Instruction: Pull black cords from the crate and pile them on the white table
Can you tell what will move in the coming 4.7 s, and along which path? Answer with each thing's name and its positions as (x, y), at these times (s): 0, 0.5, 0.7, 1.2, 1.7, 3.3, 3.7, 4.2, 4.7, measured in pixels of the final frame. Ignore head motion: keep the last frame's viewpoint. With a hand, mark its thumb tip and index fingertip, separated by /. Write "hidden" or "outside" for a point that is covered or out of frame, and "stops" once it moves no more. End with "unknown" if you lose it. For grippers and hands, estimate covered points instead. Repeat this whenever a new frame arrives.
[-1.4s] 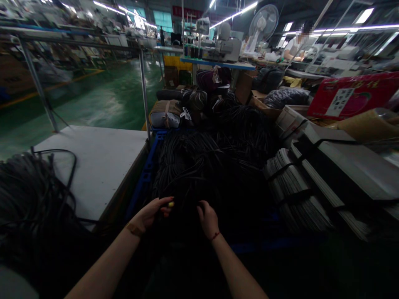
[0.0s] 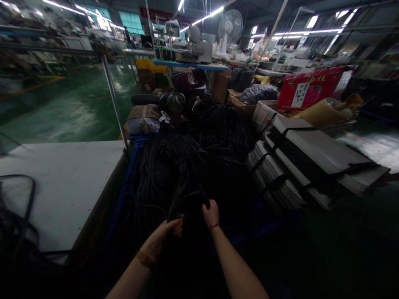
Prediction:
bundle of black cords: (182, 212) (184, 221) (184, 213) (185, 213) (188, 221) (184, 218) (180, 215) (182, 222) (181, 213)
left hand: (181, 219)/(179, 227) (185, 218)/(188, 219) (182, 217)/(183, 221) (187, 219)/(186, 223) (190, 218)/(195, 217) (182, 216)/(183, 217) (181, 216)/(182, 218) (183, 217)/(187, 217) (184, 215)/(184, 218)
right hand: (205, 203)/(206, 205) (193, 243)/(191, 244) (208, 204)/(211, 200) (209, 197)/(211, 200) (202, 225)/(202, 223) (195, 215)/(194, 218) (207, 202)/(207, 201) (190, 232)/(189, 231) (205, 200)/(207, 198)

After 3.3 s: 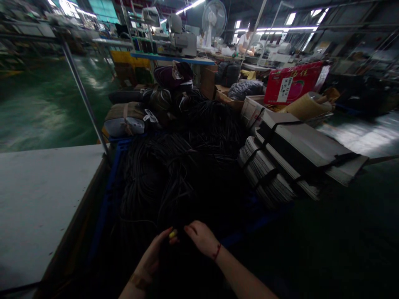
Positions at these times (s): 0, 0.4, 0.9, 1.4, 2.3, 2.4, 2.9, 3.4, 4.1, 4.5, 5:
bundle of black cords: (175, 233) (171, 229) (173, 237) (172, 226) (171, 228) (170, 226) (177, 234) (171, 227) (178, 229) (185, 229) (187, 227)
left hand: (172, 231)/(174, 232) (172, 231)/(172, 233) (174, 231)/(179, 231) (175, 230)/(175, 233) (173, 231)/(173, 230) (173, 231)/(173, 230) (179, 232)/(184, 229) (172, 230)/(174, 228) (181, 232)/(183, 232) (186, 233)/(191, 228) (187, 230)/(188, 229)
right hand: (188, 228)/(187, 230) (200, 208)/(200, 207) (183, 249)/(182, 247) (199, 206)/(201, 203) (200, 204)/(200, 200) (198, 204)/(199, 203) (188, 242)/(185, 233) (215, 200)/(216, 197) (219, 201)/(218, 200) (220, 203)/(219, 201) (214, 201)/(214, 201)

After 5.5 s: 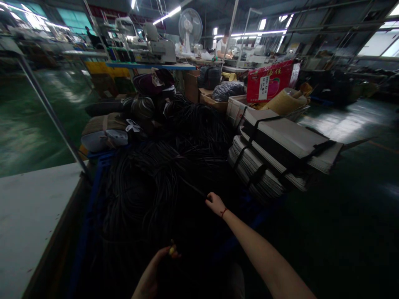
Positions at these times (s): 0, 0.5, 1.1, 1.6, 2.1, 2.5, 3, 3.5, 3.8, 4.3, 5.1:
bundle of black cords: (171, 243) (173, 255) (171, 243) (177, 244) (176, 240) (171, 240) (174, 242) (173, 238) (171, 238) (176, 247) (147, 239)
right hand: (207, 201)/(206, 200) (189, 263)/(186, 260) (207, 208)/(207, 206) (200, 215)/(201, 215) (193, 215)/(194, 218) (200, 195)/(200, 192) (195, 224)/(192, 226) (182, 233)/(183, 229) (195, 198)/(196, 197) (191, 255)/(183, 236) (213, 203)/(213, 201)

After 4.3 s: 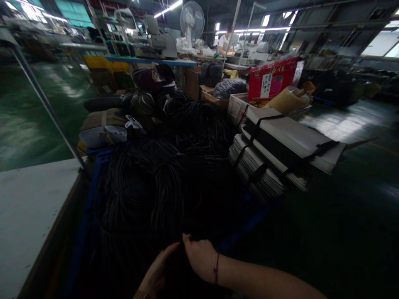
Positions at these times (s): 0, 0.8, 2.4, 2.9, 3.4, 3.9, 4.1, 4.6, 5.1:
bundle of black cords: (176, 245) (146, 237) (171, 234) (167, 221) (163, 232) (166, 242) (172, 257) (164, 258) (157, 233)
right hand: (191, 253)/(183, 234) (214, 201)/(213, 199) (182, 227)/(183, 229) (170, 171)/(173, 172) (216, 199)/(216, 197) (218, 209)/(217, 211) (202, 279)/(198, 279) outside/(187, 288) (153, 265)/(158, 248)

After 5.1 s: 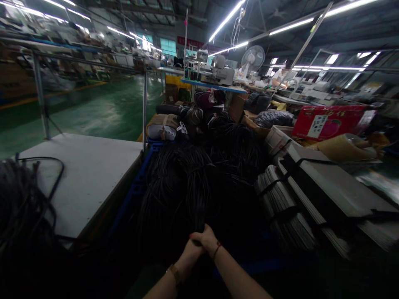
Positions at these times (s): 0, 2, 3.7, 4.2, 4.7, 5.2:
bundle of black cords: (199, 216) hidden outside (27, 206) stops
small bunch of black cords: hidden hidden hidden hidden (208, 183) (231, 185)
left hand: (212, 242)/(210, 234) (120, 283)/(131, 261) outside unknown

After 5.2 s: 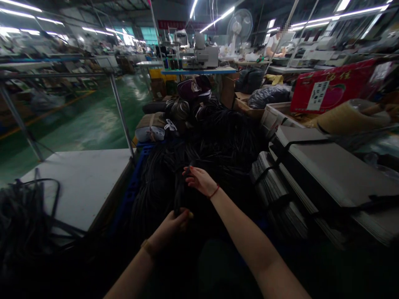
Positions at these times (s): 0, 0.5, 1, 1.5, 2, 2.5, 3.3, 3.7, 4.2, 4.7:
small bunch of black cords: (180, 198) (150, 209) (158, 208) (158, 210) (173, 210) (178, 209) (158, 211) (181, 203) (197, 210) (153, 202)
left hand: (185, 210)/(187, 214) (132, 212)/(133, 210) (146, 216)/(148, 218) (146, 220)/(148, 224) (171, 223)/(174, 218) (173, 224)/(175, 222) (148, 212)/(147, 209) (183, 212)/(184, 210) (200, 208)/(201, 208) (156, 202)/(153, 206)
right hand: (191, 172)/(186, 175) (183, 215)/(184, 215) (185, 210)/(183, 213) (179, 209)/(180, 211) (182, 202)/(183, 210) (229, 211)/(231, 212) (228, 186)/(228, 185) (223, 184)/(222, 185) (209, 222)/(206, 230) (226, 191)/(226, 189)

